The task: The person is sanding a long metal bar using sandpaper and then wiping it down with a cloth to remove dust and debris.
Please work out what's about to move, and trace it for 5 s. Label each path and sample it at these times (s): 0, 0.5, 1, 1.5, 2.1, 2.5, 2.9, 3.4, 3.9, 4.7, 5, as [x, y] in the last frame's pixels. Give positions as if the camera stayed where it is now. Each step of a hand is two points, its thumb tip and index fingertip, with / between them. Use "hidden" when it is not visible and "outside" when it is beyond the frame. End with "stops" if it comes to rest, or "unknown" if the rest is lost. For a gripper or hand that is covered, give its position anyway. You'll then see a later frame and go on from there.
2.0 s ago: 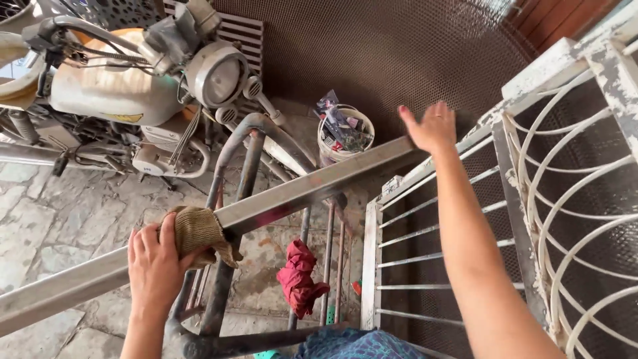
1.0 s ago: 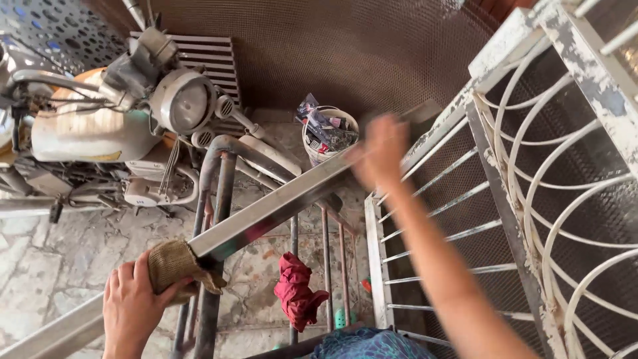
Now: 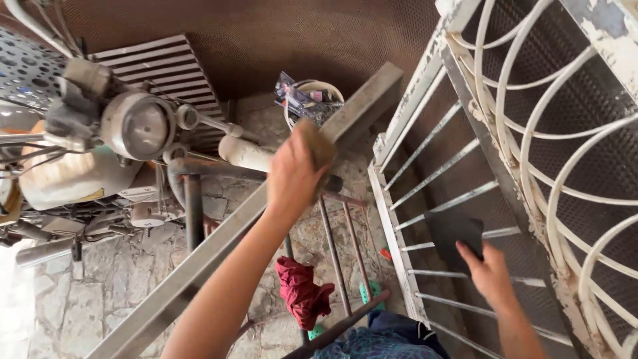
olive-brown knitted cloth: [315, 150] [396, 66] [231, 234] [158, 309] outside outside outside outside outside outside outside
black sandpaper sheet: [455, 239] [466, 274] [428, 243] [290, 244] [309, 279] [289, 291] outside outside outside outside outside
left hand: [330, 165]/[297, 127] [387, 76]/[392, 48] [228, 272]/[207, 228] [174, 336]/[139, 307] outside outside outside outside outside outside outside
right hand: [460, 245]/[461, 251] [470, 285]/[471, 283] [433, 247]/[433, 236] [282, 234]/[291, 227] [326, 253]/[310, 257] [300, 258]/[286, 269] [208, 344]/outside outside outside outside outside

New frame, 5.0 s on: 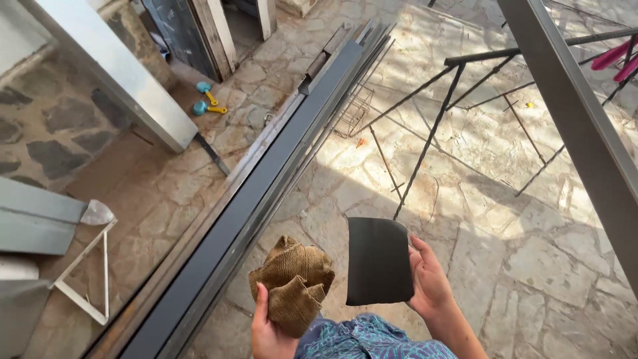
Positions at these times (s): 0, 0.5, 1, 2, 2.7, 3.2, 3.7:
olive-brown knitted cloth: [293, 283] [320, 127] [319, 21] outside outside outside outside
black sandpaper sheet: [379, 261] [388, 129] [400, 17] outside outside outside outside
left hand: [259, 284]/[285, 267] [296, 119]/[321, 121] [299, 10]/[311, 20] outside outside unknown
right hand: [412, 237]/[385, 238] [415, 116]/[393, 119] outside/[407, 5] outside outside outside outside

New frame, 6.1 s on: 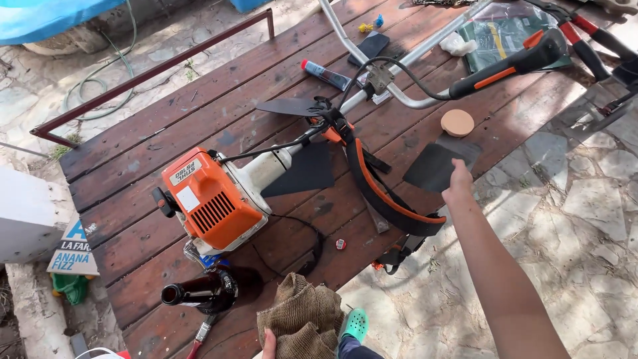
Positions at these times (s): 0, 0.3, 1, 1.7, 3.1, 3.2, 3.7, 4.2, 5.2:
olive-brown knitted cloth: hidden [310, 313] [356, 288] outside outside outside outside outside outside
black sandpaper sheet: [435, 169] [420, 177] [420, 177] [420, 177] hidden hidden hidden hidden hidden
right hand: [451, 152]/[460, 166] [455, 169]/[471, 168] [376, 281]/[373, 261] outside outside outside outside outside unknown

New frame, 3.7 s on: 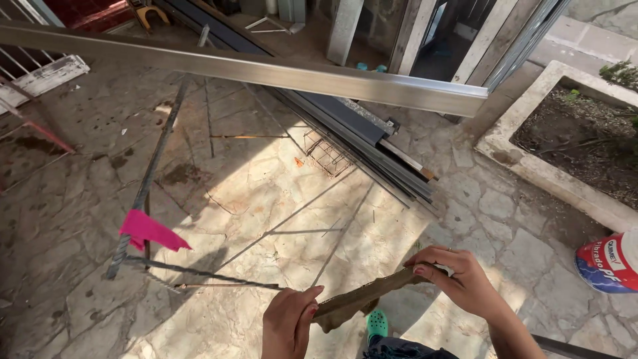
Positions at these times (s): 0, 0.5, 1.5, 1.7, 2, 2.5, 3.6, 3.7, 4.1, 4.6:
olive-brown knitted cloth: [364, 296] [408, 201] [464, 96] [431, 101] [439, 99] [448, 85] [455, 96] [463, 99] [470, 102] [489, 97]
left hand: [309, 303]/[320, 290] [401, 192]/[401, 197] [412, 121]/[411, 125] [401, 127]/[375, 116] [418, 103]/[404, 118] [425, 74]/[410, 102] [429, 98]/[432, 107] [441, 108]/[446, 96] [474, 99]/[456, 116] [479, 87]/[458, 109]
right hand: [418, 268]/[407, 267] [429, 180]/[417, 185] [497, 28]/[484, 23] [465, 37]/[460, 22] [430, 69]/[427, 93] [442, 64]/[435, 91] [467, 101]/[449, 85] [479, 106]/[459, 88] [432, 114]/[409, 97] [467, 81]/[448, 97]

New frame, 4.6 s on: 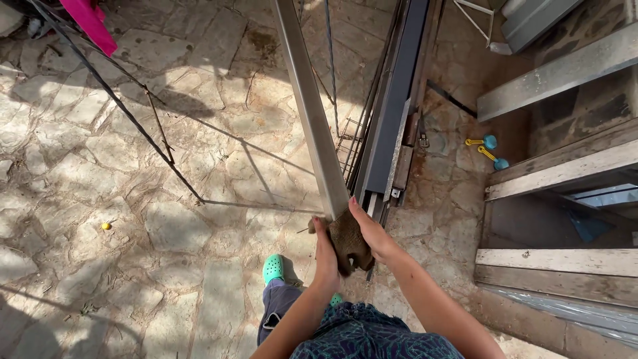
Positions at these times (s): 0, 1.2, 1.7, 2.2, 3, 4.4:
olive-brown knitted cloth: [348, 242] [328, 212] [342, 224] [306, 191] [313, 191] [321, 156]
left hand: [318, 208]/[327, 215] [349, 252]/[346, 220] [307, 249]/[289, 227] [310, 229]/[285, 199] [287, 178]/[301, 181] [310, 166]/[320, 168]
right hand: [349, 199]/[354, 200] [355, 249]/[354, 221] [380, 170]/[388, 152] [296, 151]/[310, 113] [304, 177]/[313, 138] [310, 160]/[338, 136]

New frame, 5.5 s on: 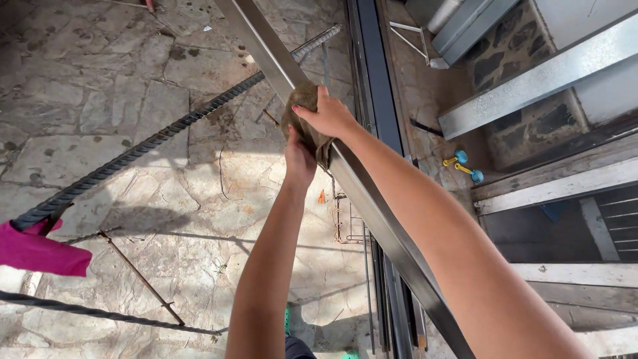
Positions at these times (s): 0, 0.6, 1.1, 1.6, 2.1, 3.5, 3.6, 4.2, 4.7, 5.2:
olive-brown knitted cloth: [305, 120] [397, 255] [387, 217] [287, 98] [267, 80] [283, 101] [283, 95] [272, 72] [354, 197] [385, 139]
left hand: [288, 112]/[305, 116] [373, 253]/[409, 267] [395, 297]/[412, 297] [319, 239]/[344, 246] [350, 235]/[380, 248] [273, 104]/[282, 105] [285, 105]/[288, 102] [275, 70]/[270, 63] [359, 206]/[367, 214] [359, 160]/[367, 154]
right hand: [291, 109]/[318, 89] [395, 268]/[410, 220] [377, 234]/[378, 191] [283, 94]/[280, 56] [270, 84]/[262, 48] [280, 60]/[291, 42] [299, 44]/[307, 57] [284, 40]/[290, 68] [372, 184]/[375, 193] [445, 108]/[443, 96]

